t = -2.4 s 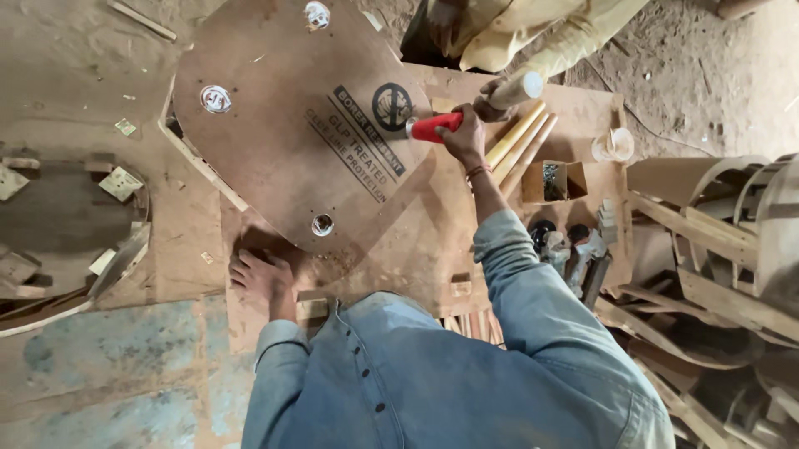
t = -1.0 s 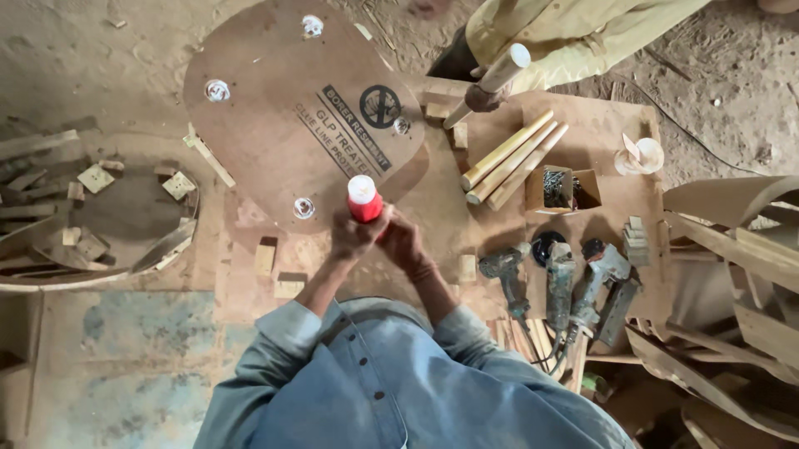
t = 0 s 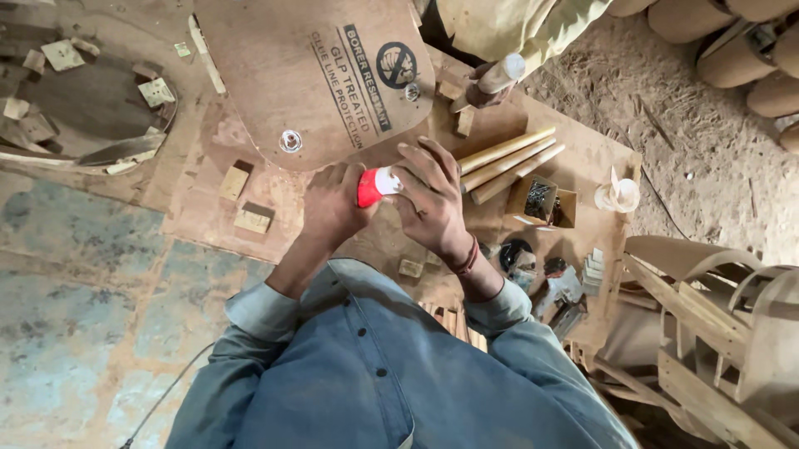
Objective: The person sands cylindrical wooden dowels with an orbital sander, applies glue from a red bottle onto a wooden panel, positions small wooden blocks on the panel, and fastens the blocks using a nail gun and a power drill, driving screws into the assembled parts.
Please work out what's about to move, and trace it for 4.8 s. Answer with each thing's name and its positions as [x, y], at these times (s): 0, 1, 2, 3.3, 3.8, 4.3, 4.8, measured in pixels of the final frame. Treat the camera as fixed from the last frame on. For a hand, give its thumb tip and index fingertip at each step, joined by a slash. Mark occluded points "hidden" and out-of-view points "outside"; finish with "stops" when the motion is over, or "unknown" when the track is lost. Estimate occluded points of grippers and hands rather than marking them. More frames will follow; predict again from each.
red glue bottle with white cap: [376, 186] [363, 157] [339, 137] [323, 183] [467, 258] [596, 256] [582, 259]
left hand: [371, 193]/[363, 172] [362, 169]/[353, 147] [353, 143]/[340, 123] [347, 194]/[331, 173] [485, 279]/[493, 244] [450, 268]/[440, 247] [433, 243]/[424, 232]
right hand: [390, 198]/[394, 170] [418, 154]/[388, 137] [398, 99]/[404, 81] [427, 169]/[430, 157] [438, 265]/[448, 248] [582, 245]/[592, 249] [572, 248]/[589, 249]

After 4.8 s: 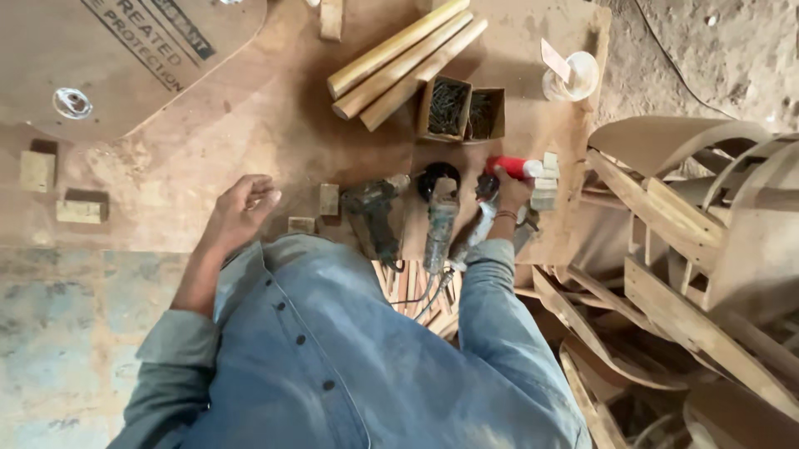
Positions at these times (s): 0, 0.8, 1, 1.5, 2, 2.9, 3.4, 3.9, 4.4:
rounded plywood seat panel with blocks: [112, 52] [112, 52] [81, 3] outside outside [111, 36] [172, 96] [130, 106] [155, 125]
tapered wooden dowel leg: [424, 76] [424, 76] [376, 84] [259, 125] [216, 157] hidden hidden hidden hidden
left hand: [275, 195]/[269, 181] [161, 56]/[173, 65] [141, 71]/[166, 59] outside/[28, 63] outside [177, 208]/[162, 178] [195, 205]/[215, 203] [171, 228]/[190, 231] [190, 237]/[217, 232]
right hand: [497, 157]/[521, 153] [367, 99]/[360, 86] [330, 115]/[317, 89] [242, 124]/[241, 78] [170, 207]/[178, 178] [290, 176]/[285, 151] [294, 182]/[290, 157] [274, 195]/[277, 165] [295, 210]/[296, 174]

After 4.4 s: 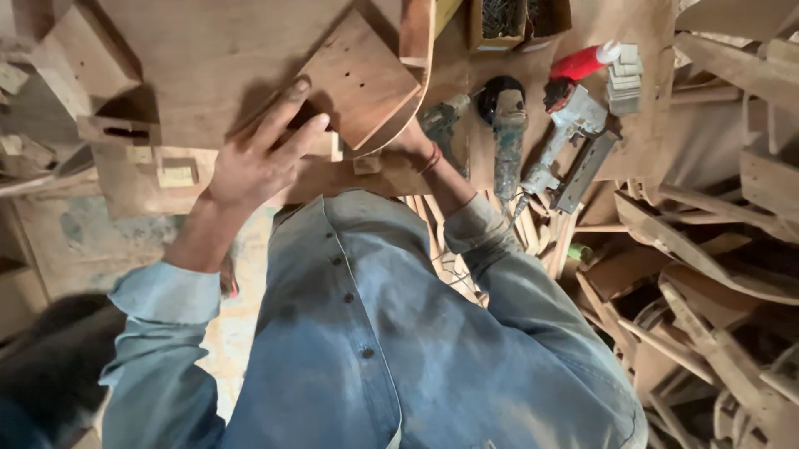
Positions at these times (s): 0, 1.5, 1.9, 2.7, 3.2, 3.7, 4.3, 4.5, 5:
rounded plywood seat panel with blocks: [237, 69] [235, 71] [262, 74] [268, 0] outside outside outside outside [275, 6]
tapered wooden dowel leg: [447, 12] outside [390, 37] [261, 140] hidden hidden hidden hidden hidden
left hand: [293, 137]/[320, 115] [308, 131]/[330, 108] [332, 117]/[344, 102] [262, 127]/[268, 121] [179, 75]/[194, 52] [137, 61]/[153, 26] [185, 52]/[153, 23] [193, 68]/[140, 30] [212, 80]/[158, 44]
right hand: [373, 129]/[370, 94] outside [442, 54]/[444, 47] [452, 43]/[441, 30] [462, 44]/[439, 31] [474, 45]/[462, 37] [470, 50]/[450, 35] [471, 41]/[456, 38] [471, 51]/[457, 39]

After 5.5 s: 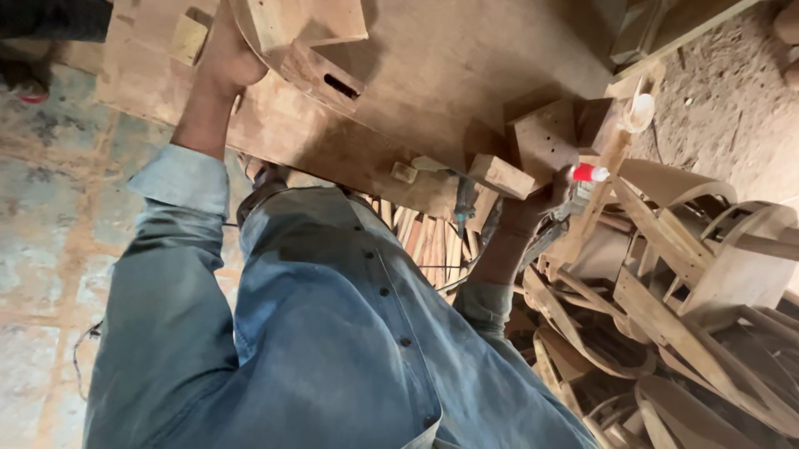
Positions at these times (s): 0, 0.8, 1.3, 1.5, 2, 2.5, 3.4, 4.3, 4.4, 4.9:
rounded plywood seat panel with blocks: [456, 62] [441, 48] [438, 56] [433, 58] [438, 57] [423, 57] [412, 72] [400, 84] [401, 85] [401, 94]
left hand: [297, 48]/[288, 11] [302, 50]/[291, 16] [211, 10]/outside outside outside outside [209, 11]/outside [214, 17]/outside [215, 14]/outside [216, 21]/[242, 0]
right hand: [570, 177]/[563, 155] [558, 166]/[548, 169] [554, 165]/[546, 163] [556, 168]/[547, 167] [533, 170]/[539, 160] [539, 160]/[526, 159] [535, 172]/[528, 167] [540, 180]/[526, 172] [534, 179]/[526, 174] [540, 180]/[532, 180]

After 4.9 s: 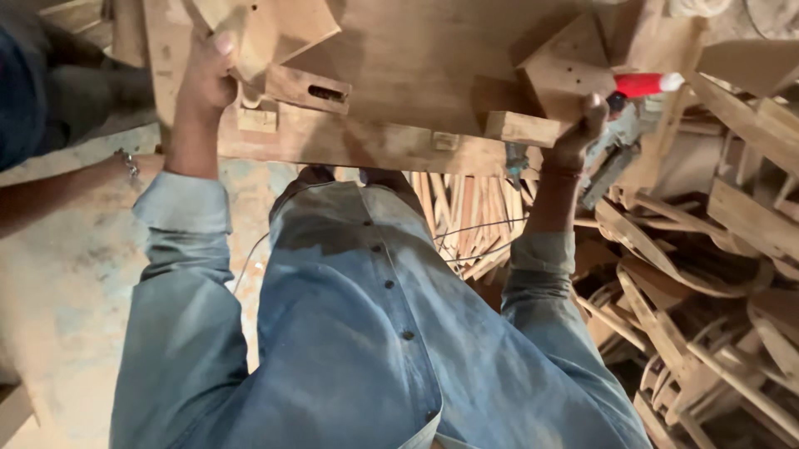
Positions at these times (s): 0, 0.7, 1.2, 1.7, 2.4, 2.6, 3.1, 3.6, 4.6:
rounded plywood seat panel with blocks: [418, 56] [383, 74] [394, 76] [425, 68] [427, 59] [429, 46] [434, 43] [437, 17] outside
left hand: [225, 43]/[242, 13] [195, 61]/[190, 26] [211, 67]/[208, 31] [221, 62]/[235, 24] [223, 55]/[250, 13] [234, 63]/[251, 18] [283, 60]/[276, 17] [295, 45]/[276, 18] outside
right hand: [594, 105]/[585, 107] [486, 125]/[485, 128] [493, 131]/[491, 132] [605, 118]/[603, 106] [580, 110]/[570, 97] [581, 105]/[571, 90] [582, 94]/[567, 81] [583, 96]/[575, 81] [580, 86]/[571, 62]

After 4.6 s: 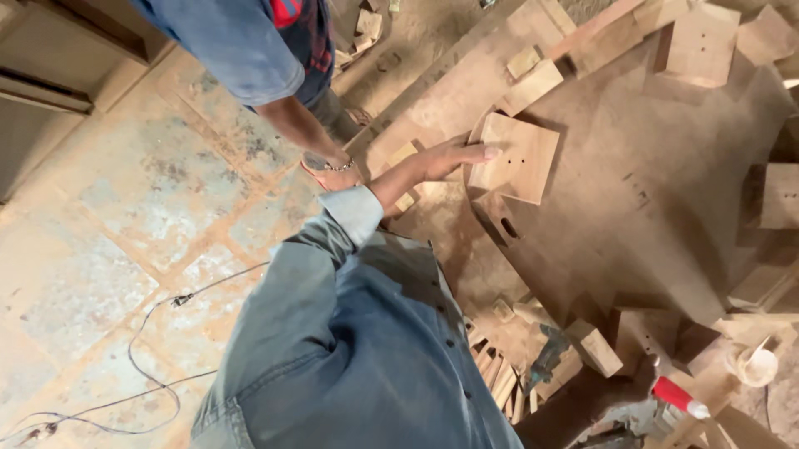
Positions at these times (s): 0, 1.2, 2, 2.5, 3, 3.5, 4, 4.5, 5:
rounded plywood seat panel with blocks: [637, 187] [641, 191] [635, 196] [632, 200] [629, 201] [590, 240] [574, 261] [572, 263] [593, 242]
left hand: [489, 154]/[496, 137] [489, 149]/[500, 146] [481, 150]/[490, 136] [477, 156]/[491, 143] [473, 156]/[477, 141] [451, 155]/[472, 150] [462, 200]/[460, 183] [465, 199]/[465, 180] [470, 198]/[476, 175]
right hand: [648, 373]/[646, 351] [649, 366]/[639, 352] [643, 365]/[638, 355] [648, 370]/[643, 359] [646, 369]/[641, 364] [650, 379]/[647, 361] [646, 387]/[641, 367] [652, 382]/[650, 360] [649, 376]/[653, 355]

